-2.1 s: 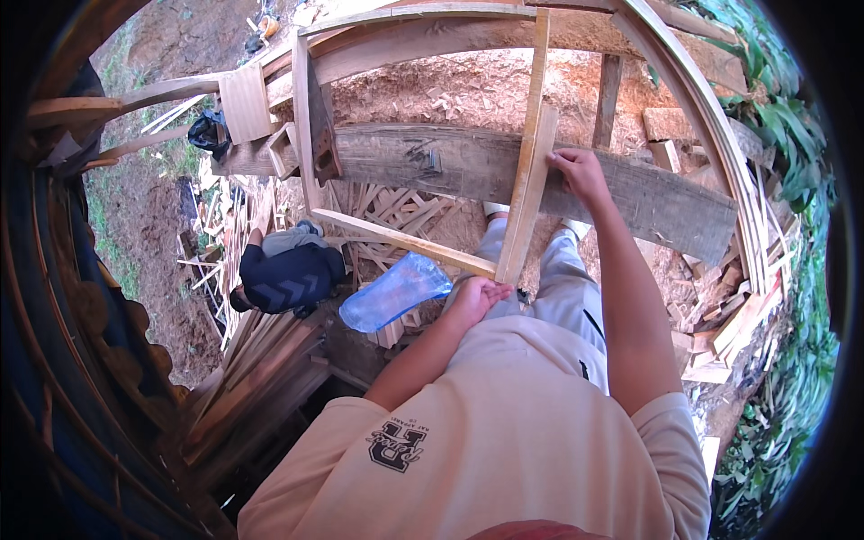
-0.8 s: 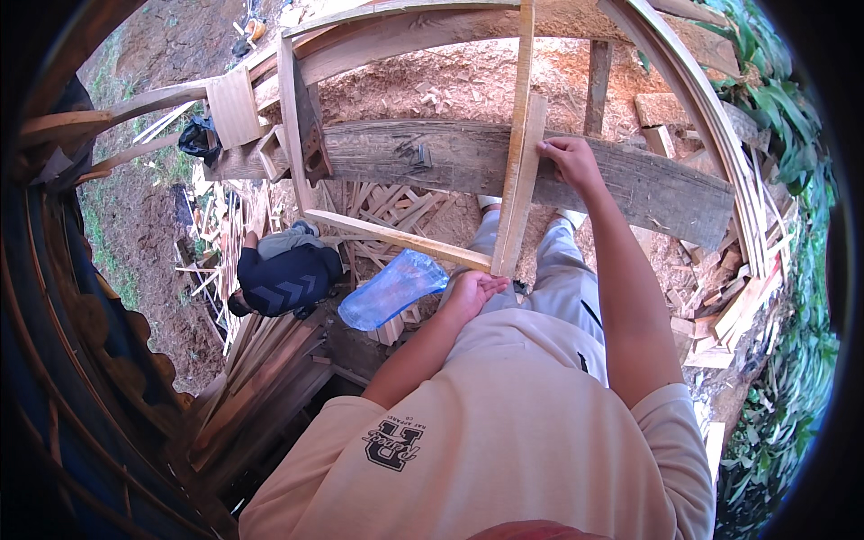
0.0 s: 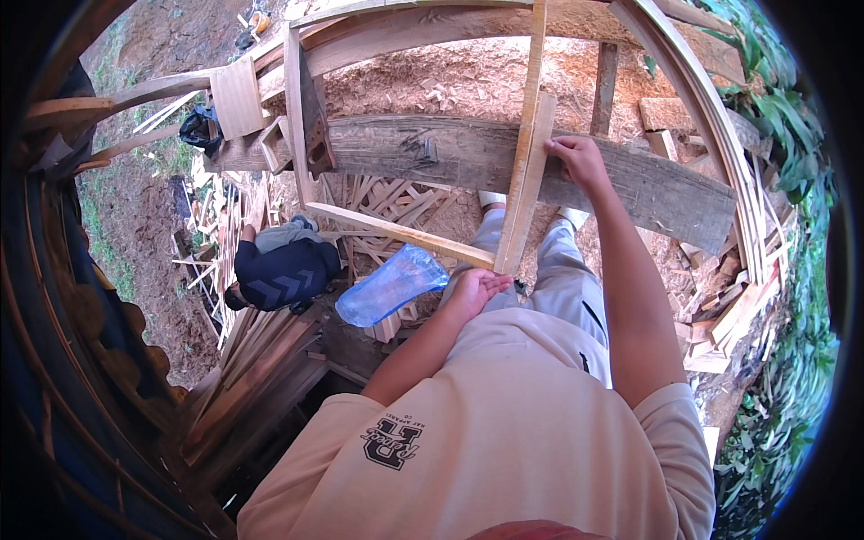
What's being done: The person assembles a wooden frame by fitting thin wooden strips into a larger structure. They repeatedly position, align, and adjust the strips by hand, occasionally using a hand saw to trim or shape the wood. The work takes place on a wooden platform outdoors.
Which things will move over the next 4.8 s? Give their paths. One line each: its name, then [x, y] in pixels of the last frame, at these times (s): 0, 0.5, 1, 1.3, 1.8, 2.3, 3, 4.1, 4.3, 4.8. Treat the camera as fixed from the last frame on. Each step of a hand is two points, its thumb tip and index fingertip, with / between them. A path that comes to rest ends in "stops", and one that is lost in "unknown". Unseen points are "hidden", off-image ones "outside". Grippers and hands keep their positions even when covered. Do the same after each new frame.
short pale wooden strip: [531, 182] [529, 185] [529, 184] [529, 185] [528, 183] [564, 192] [649, 209] [625, 209] stops
left hand: [489, 275]/[501, 273] [489, 275]/[502, 274] [489, 274]/[502, 274] [487, 274]/[500, 274] [487, 274]/[500, 274] [499, 266]/[509, 270] [545, 221]/[557, 223] [423, 225]/[423, 232] [422, 209]/[425, 217] [412, 198]/[415, 207]
right hand: [547, 142]/[545, 149] [547, 140]/[545, 148] [548, 142]/[546, 151] [548, 145]/[544, 151] [545, 145]/[542, 151] [606, 154]/[600, 158] [709, 213]/[701, 213] [658, 234]/[655, 227] [642, 276]/[640, 274] [617, 282]/[610, 281]

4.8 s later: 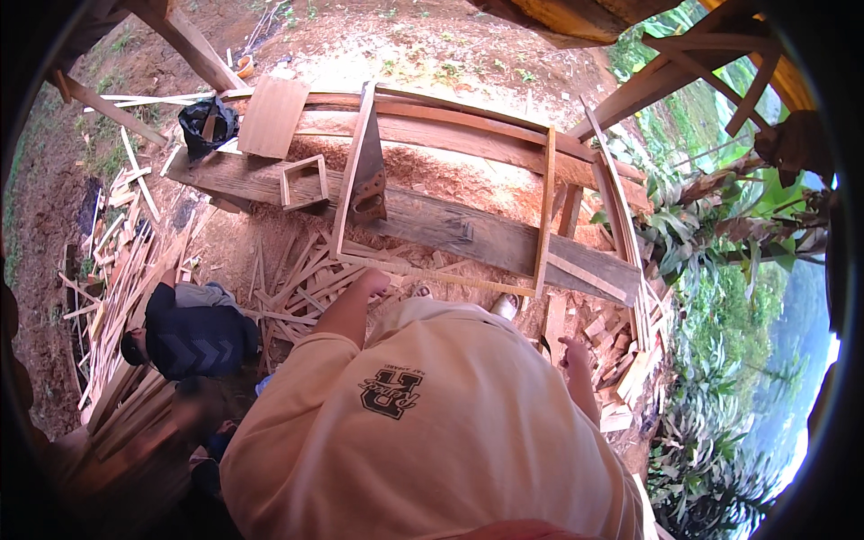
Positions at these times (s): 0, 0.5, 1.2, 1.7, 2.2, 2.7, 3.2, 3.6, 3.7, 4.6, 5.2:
left hand: [386, 280]/[386, 289] [380, 305]/[382, 301] [392, 316]/[385, 316] [399, 319]/[392, 314] [409, 317]/[403, 313] [406, 320]/[401, 316] [402, 335]/[396, 332] [394, 367]/[388, 363] [395, 373]/[388, 370] [388, 360]/[382, 358] [404, 327]/[397, 326]
right hand: [566, 337]/[558, 339] [525, 369]/[519, 369] [536, 344]/[530, 348] [560, 315]/[552, 320] [564, 328]/[560, 331] [563, 309]/[557, 318] [531, 252]/[532, 254] [489, 245]/[491, 249] [487, 242]/[489, 247] [511, 263]/[507, 267] [573, 258]/[561, 274]

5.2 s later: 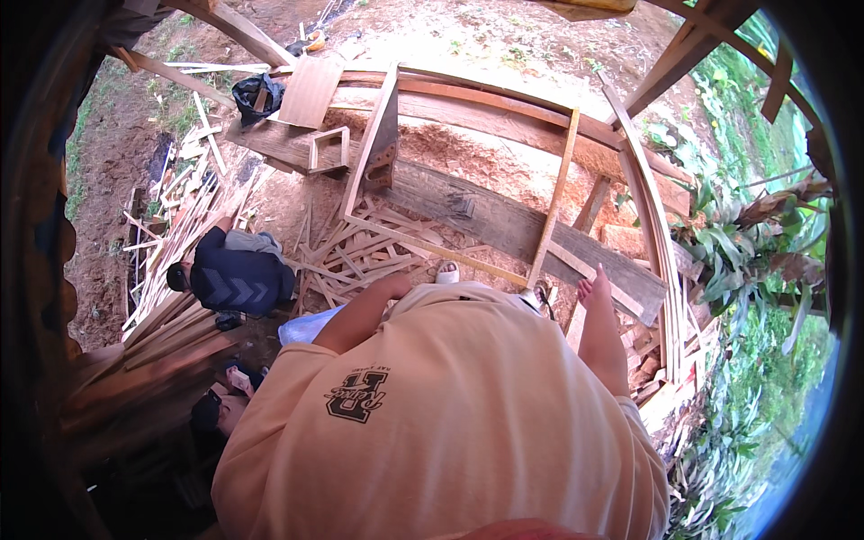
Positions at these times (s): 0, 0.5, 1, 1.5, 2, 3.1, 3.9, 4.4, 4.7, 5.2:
short pale wooden strip: [598, 279] [596, 277] [608, 282] [566, 232] [496, 208] [516, 130] [511, 84] [510, 77] stops
left hand: [411, 296]/[407, 294] [420, 306]/[415, 307] [426, 288]/[423, 289] [501, 230]/[500, 236] [455, 209]/[462, 208] [460, 137]/[462, 137] [469, 93]/[449, 78] [465, 90]/[451, 78] [467, 94]/[458, 80] [465, 91]/[463, 74]
right hand: [599, 262]/[585, 278] [590, 265]/[585, 273] [603, 277]/[598, 280] [559, 240]/[554, 240] [579, 242]/[579, 250] [595, 190]/[602, 186] [575, 128]/[586, 131] [573, 124]/[584, 121] stops

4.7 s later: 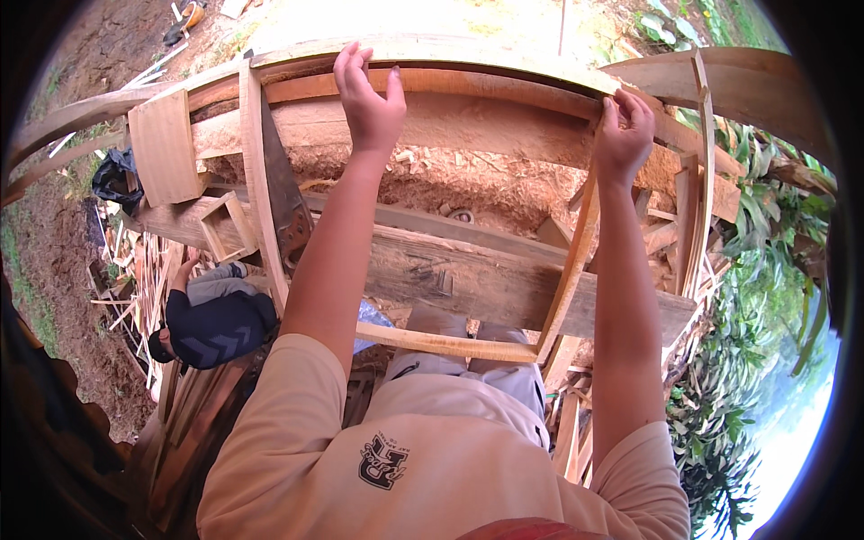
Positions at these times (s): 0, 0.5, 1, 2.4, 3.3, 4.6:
short pale wooden strip: [497, 55] [497, 55] [493, 59] [521, 57] [505, 54] [507, 54]
left hand: [396, 71]/[371, 51] [391, 63]/[377, 34] [399, 49]/[347, 53] [409, 61]/[407, 40] [422, 63]/[405, 41] [427, 59]/[408, 47]

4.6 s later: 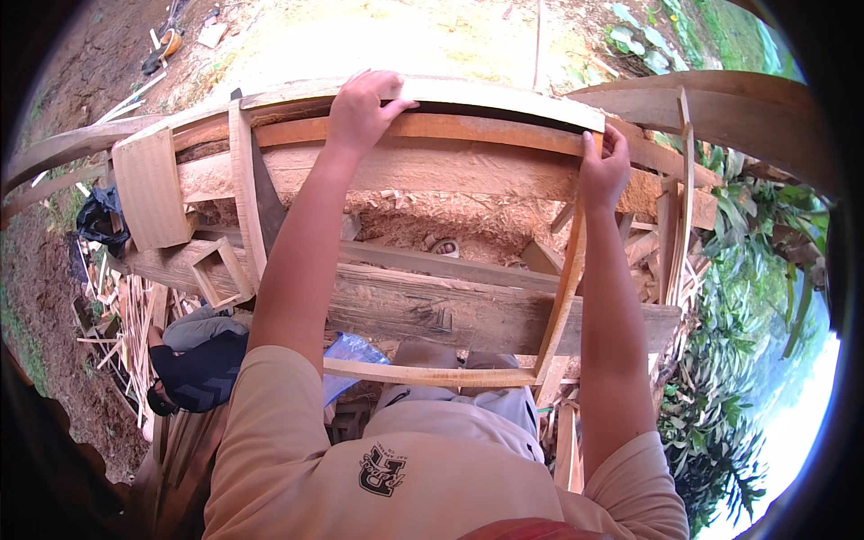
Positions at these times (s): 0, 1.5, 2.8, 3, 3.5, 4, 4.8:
left hand: [417, 102]/[397, 89] [373, 220]/[365, 203] [397, 99]/[386, 73] [394, 100]/[384, 74] [383, 97]/[373, 70] [384, 63]/[379, 63] [389, 64]/[382, 61]
right hand: [588, 133]/[606, 127] [457, 310]/[465, 315] [544, 136]/[559, 105] [532, 144]/[552, 111] [524, 128]/[545, 108] [541, 113]/[545, 121] [439, 59]/[428, 58]

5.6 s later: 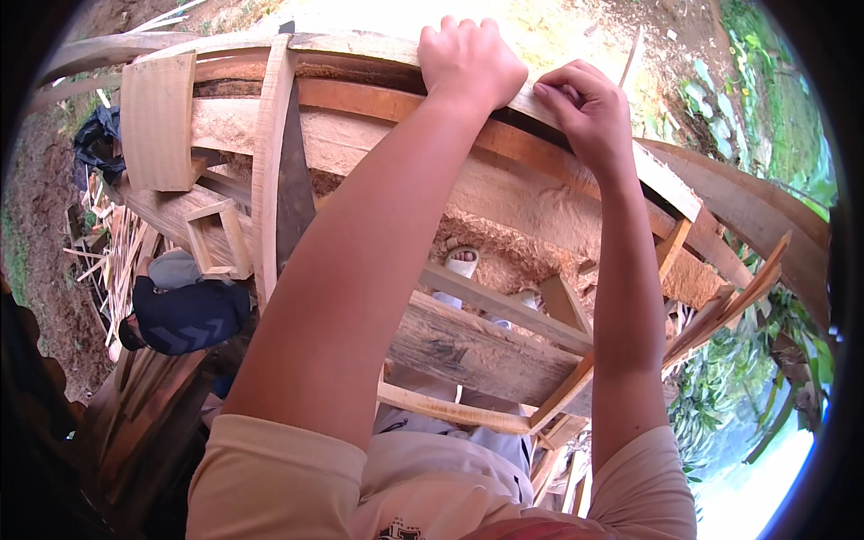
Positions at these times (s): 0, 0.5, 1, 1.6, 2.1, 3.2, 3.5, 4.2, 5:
right hand: [544, 90]/[545, 86] [539, 87]/[540, 79] [543, 83]/[547, 83] [537, 82]/[540, 80] [540, 70]/[544, 70] [535, 81]/[539, 78] stops

